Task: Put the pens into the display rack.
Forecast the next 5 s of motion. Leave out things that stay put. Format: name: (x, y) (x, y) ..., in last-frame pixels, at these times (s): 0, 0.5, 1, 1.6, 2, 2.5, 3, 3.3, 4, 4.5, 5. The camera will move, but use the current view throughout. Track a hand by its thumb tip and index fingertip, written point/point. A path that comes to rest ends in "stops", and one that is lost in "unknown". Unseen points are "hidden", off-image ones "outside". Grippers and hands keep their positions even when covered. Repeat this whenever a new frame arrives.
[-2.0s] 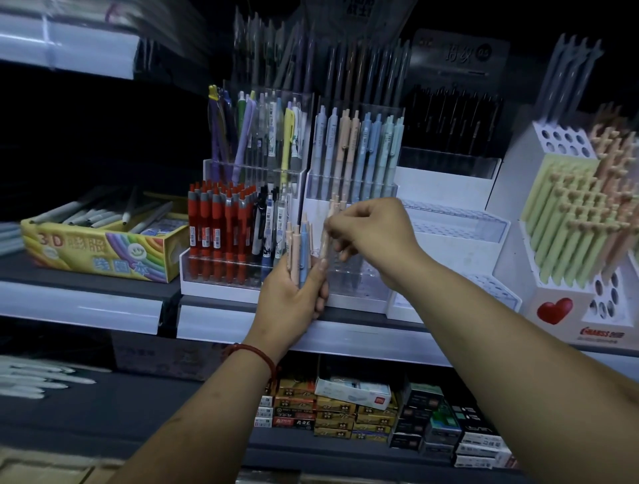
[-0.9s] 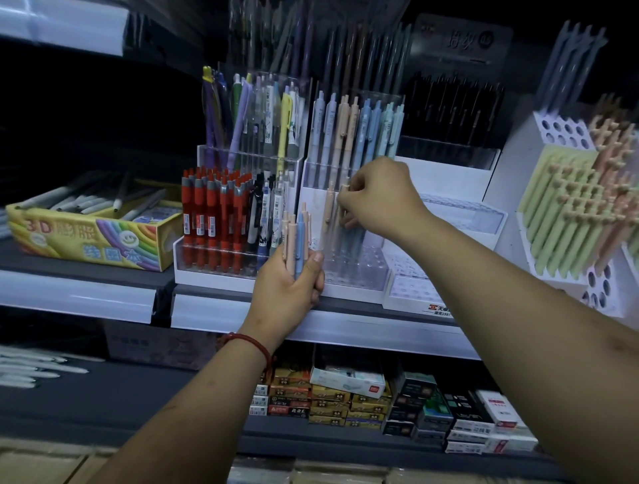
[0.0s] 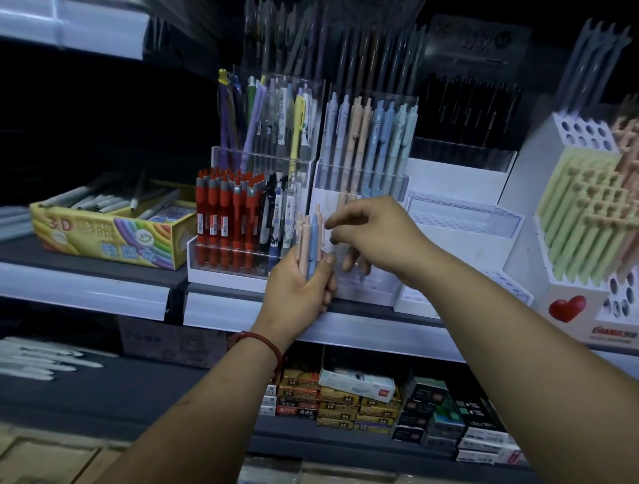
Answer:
bunch of pastel pens: (309, 247) (307, 250) (305, 249) (303, 249) (303, 250) (308, 250) (312, 254) (311, 252) (310, 252) (310, 251) (336, 253)
peach pen: hidden (340, 220) (372, 219) (346, 227) (340, 231) (344, 216) hidden hidden hidden hidden hidden
peach pen: hidden hidden hidden hidden hidden hidden (322, 249) (382, 184) (358, 223) (360, 227) (368, 195)
light blue pen: (313, 247) (314, 250) (313, 250) (311, 249) (312, 252) (316, 250) (321, 261) (319, 250) (317, 252) (318, 251) (344, 253)
left hand: (329, 252)/(325, 265) (333, 255)/(327, 268) (331, 254)/(325, 267) (330, 254)/(326, 266) (330, 254)/(326, 265) (333, 254)/(326, 269) (341, 259)/(343, 255) (338, 256)/(331, 268) (333, 258)/(326, 268) (336, 255)/(328, 269) (344, 268)/(343, 266)
right hand: (340, 232)/(332, 233) (347, 210)/(346, 214) (382, 209)/(386, 208) (349, 222)/(345, 232) (339, 229)/(341, 231) (335, 236)/(340, 231) (317, 218)/(321, 223) (412, 139)/(407, 146) (355, 191)/(365, 204) (348, 211)/(354, 192) (329, 245)/(349, 223)

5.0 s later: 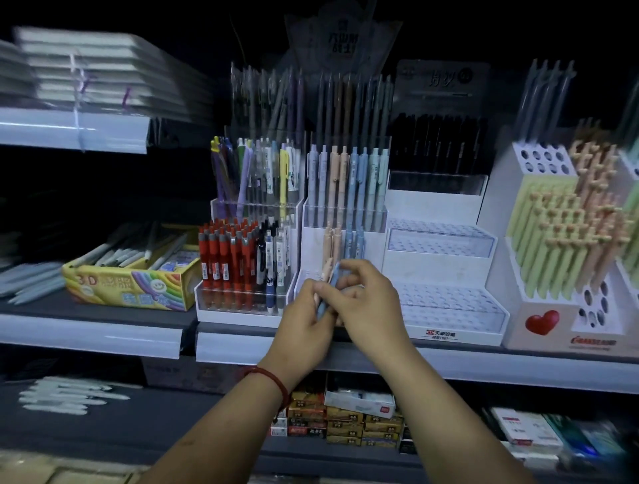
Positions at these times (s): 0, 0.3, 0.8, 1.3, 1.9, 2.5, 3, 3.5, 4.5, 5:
bunch of pastel pens: (323, 287) (313, 286) (293, 257) (303, 250) (301, 259) (323, 259) (316, 249) (319, 255) hidden hidden
light blue pen: (329, 290) (337, 293) (361, 251) (354, 259) (344, 278) hidden hidden hidden hidden hidden
peach pen: hidden hidden hidden hidden hidden (351, 243) (353, 254) (343, 261) (337, 264) (338, 269)
left hand: (332, 301)/(331, 298) (346, 303)/(326, 304) (297, 251)/(313, 256) (308, 240)/(322, 234) (304, 251)/(320, 253) (333, 244)/(333, 267) (329, 256)/(312, 250) (331, 263)/(316, 257) (317, 273)/(314, 274) (313, 287)/(304, 268)
right hand: (315, 285)/(331, 262) (337, 288)/(337, 284) (371, 235)/(371, 236) (349, 244)/(353, 239) (337, 244)/(343, 248) (360, 219)/(363, 222) (363, 231)/(366, 237) (349, 239)/(354, 244) (342, 252)/(346, 264) (344, 275)/(349, 266)

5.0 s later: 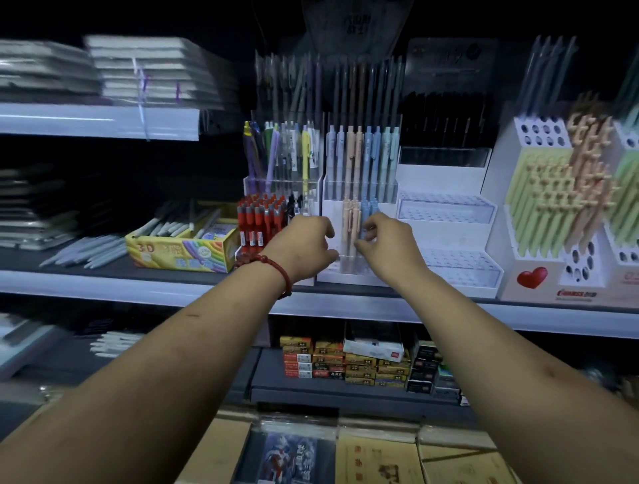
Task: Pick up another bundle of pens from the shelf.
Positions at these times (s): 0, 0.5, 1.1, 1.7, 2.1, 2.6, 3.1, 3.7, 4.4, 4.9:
bundle of white pens: (115, 344) (115, 344) (115, 344) (118, 346) (111, 346) (112, 349) (126, 348) (132, 353) (147, 353) (137, 356)
left hand: (335, 250)/(327, 235) (187, 372)/(174, 336) (126, 390)/(116, 373) (128, 361)/(120, 345) (110, 373)/(116, 351) (107, 362)/(95, 349) (109, 335)/(106, 335) (114, 332)/(110, 328) (114, 330)/(122, 343) (111, 333)/(122, 332)
right hand: (360, 240)/(364, 233) (219, 373)/(225, 332) (144, 384)/(151, 360) (127, 360)/(140, 328) (132, 359)/(133, 352) (140, 355)/(141, 342) (127, 366)/(142, 348) (129, 356)/(136, 335) (163, 377)/(163, 362) (145, 367)/(156, 354)

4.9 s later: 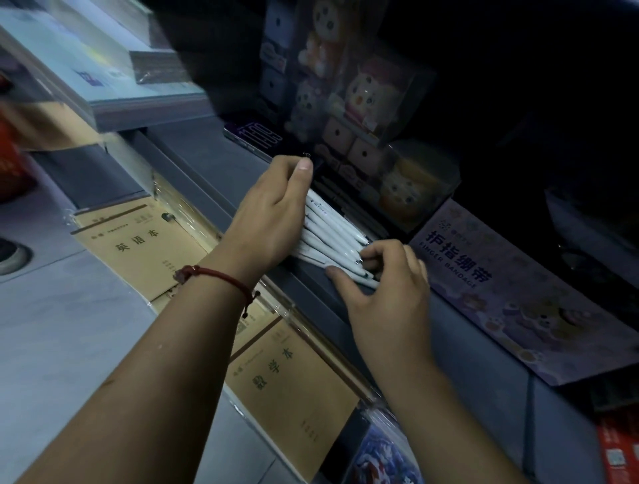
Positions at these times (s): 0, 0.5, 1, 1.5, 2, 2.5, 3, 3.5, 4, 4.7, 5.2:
bundle of white pens: (327, 237) (319, 228) (322, 217) (327, 223) (335, 225) (344, 221) (342, 225) (420, 205) (498, 196) (460, 239) (442, 238)
left hand: (305, 160)/(313, 171) (264, 161)/(284, 168) (302, 183)/(296, 175) (317, 184)/(302, 177) (319, 182)/(310, 198) (336, 178)/(331, 192) (289, 187)/(294, 176) (405, 300)/(390, 221) (445, 302)/(431, 249) (431, 305)/(423, 236) (439, 269)/(421, 223)
right hand: (328, 267)/(357, 257) (325, 269)/(328, 247) (328, 263)/(335, 219) (310, 261)/(317, 202) (325, 268)/(332, 226) (342, 254)/(343, 234) (340, 265)/(344, 234) (373, 209)/(378, 239) (421, 226)/(439, 243) (395, 257)/(405, 256) (382, 245)/(407, 230)

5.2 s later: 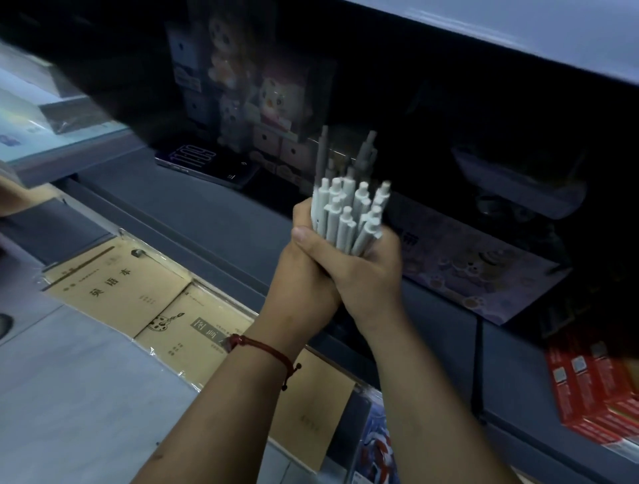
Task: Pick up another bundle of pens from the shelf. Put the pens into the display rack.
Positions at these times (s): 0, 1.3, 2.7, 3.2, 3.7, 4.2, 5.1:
bundle of white pens: (347, 215) (336, 221) (423, 405) hidden hidden hidden hidden
left hand: (362, 243)/(340, 204) (355, 230)/(334, 214) (484, 445)/(473, 366) unknown
right hand: (297, 233)/(310, 215) (294, 234)/(305, 223) (474, 365)/(446, 329) unknown

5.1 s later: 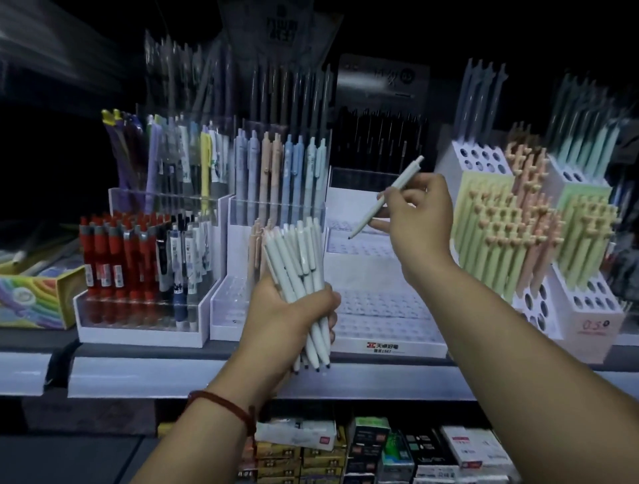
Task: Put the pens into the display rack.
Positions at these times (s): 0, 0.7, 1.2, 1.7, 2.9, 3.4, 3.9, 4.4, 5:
bundle of white pens: (302, 291) (291, 277) (294, 276) (294, 275) (315, 263) (325, 265) (305, 265) stops
white pen: (385, 198) (369, 203) (345, 184) (340, 196) (336, 190) stops
white pen: hidden hidden hidden hidden hidden (359, 220) (368, 180) (352, 182) (346, 195)
left hand: (336, 298)/(328, 291) (321, 292)/(312, 277) (321, 290)/(317, 282) (318, 289)/(314, 277) (342, 269)/(334, 246) (356, 275)/(340, 250) (330, 278)/(327, 265) (323, 279)/(321, 265) (322, 280)/(321, 267)
right hand: (393, 189)/(402, 186) (372, 197)/(382, 190) (348, 178)/(352, 171) (341, 197)/(348, 202) (321, 239)/(335, 231) (368, 209)/(361, 214) (380, 171)/(376, 177) (366, 174)/(359, 177) (353, 204)/(355, 214)

